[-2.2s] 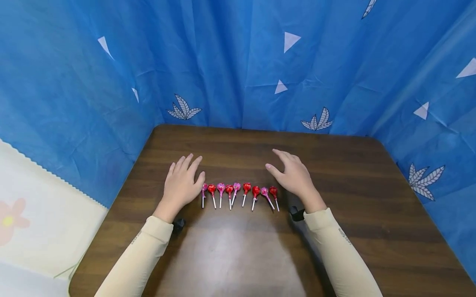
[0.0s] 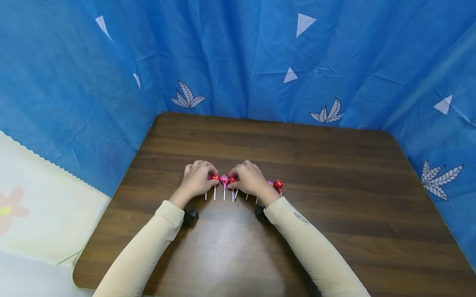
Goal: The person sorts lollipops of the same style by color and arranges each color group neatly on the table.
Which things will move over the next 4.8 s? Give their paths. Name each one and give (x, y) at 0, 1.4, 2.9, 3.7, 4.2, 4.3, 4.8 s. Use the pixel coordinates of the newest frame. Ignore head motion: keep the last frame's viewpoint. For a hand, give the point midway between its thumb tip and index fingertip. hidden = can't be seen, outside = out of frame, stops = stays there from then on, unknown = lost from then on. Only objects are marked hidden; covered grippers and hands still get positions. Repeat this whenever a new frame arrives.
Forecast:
red lollipop: (216, 180) (208, 160) (202, 149) stops
red lollipop: (233, 181) (231, 181) (230, 179) (230, 178) (230, 174) (230, 172) (229, 153)
left hand: (217, 179) (209, 159) (203, 145) stops
right hand: (227, 184) (226, 183) (226, 182) (226, 181) (226, 177) (226, 175) (226, 155)

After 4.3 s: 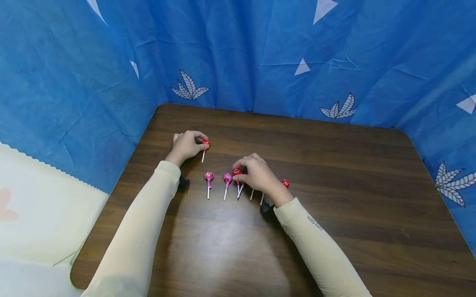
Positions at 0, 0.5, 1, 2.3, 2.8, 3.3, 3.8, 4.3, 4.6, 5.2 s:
red lollipop: (237, 174) (236, 154) (229, 143) (223, 145) (223, 146) (224, 148) (228, 149) stops
left hand: (207, 143) (206, 142) (207, 142) (207, 142) (208, 141) (208, 140) (214, 129) (242, 131) (256, 141) (263, 168)
right hand: (232, 175) (231, 154) (224, 142) (219, 146) (219, 146) (227, 141) (243, 132) (259, 132) (268, 139) (269, 165)

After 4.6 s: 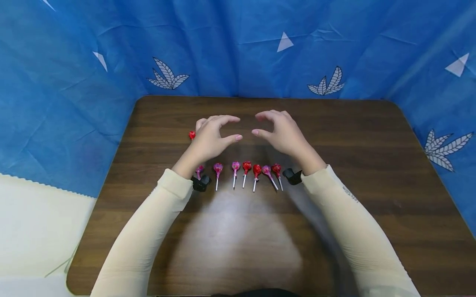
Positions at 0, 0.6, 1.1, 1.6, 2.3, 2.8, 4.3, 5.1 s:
red lollipop: (246, 168) (246, 168) (248, 167) (248, 166) (248, 167) (249, 166) (249, 156) (235, 128)
left hand: (240, 128) (251, 156) (250, 163) (251, 166) (251, 166) (251, 166) (252, 155) (236, 125)
right hand: (253, 125) (257, 152) (254, 166) (253, 171) stops

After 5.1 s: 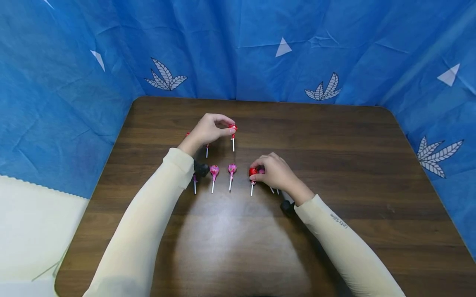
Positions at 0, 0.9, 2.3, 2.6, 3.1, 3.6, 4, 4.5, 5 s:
red lollipop: (233, 130) (231, 138) stops
red lollipop: (253, 174) (253, 174) (253, 174) (252, 174) (255, 162) (259, 140) stops
left hand: (234, 127) (232, 136) stops
right hand: (250, 175) (250, 175) (250, 175) (249, 176) (252, 163) (256, 140) stops

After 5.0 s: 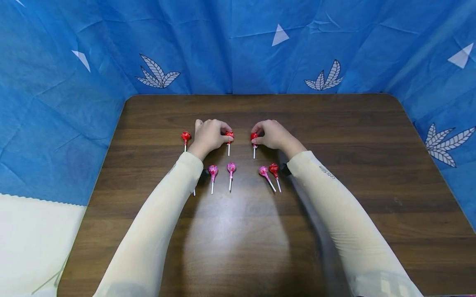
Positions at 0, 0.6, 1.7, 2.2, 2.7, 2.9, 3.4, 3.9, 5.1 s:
red lollipop: (274, 170) (274, 170) (274, 170) (274, 170) (275, 170) (275, 170) (275, 170) (274, 170) (281, 134)
left hand: (231, 135) (232, 134) (207, 135) (195, 164) (197, 171) stops
right hand: (252, 138) (254, 136) (272, 146) (272, 166) (270, 170) (270, 170) (270, 171) (269, 171) (278, 132)

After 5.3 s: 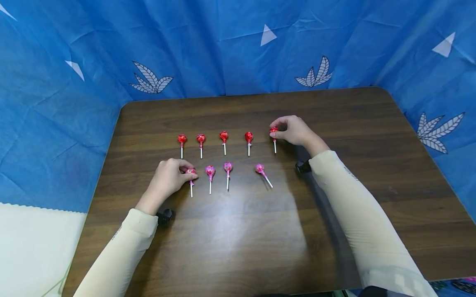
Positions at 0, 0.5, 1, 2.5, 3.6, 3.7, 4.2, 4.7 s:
pink lollipop: (191, 174) (190, 174) (189, 173) (185, 172) (185, 172) (185, 173) (174, 177) (171, 194)
left hand: (193, 174) (193, 174) (192, 173) (190, 172) (190, 172) (189, 172) (179, 176) (175, 193)
right hand: (271, 131) (270, 132) (269, 133) (200, 170) stops

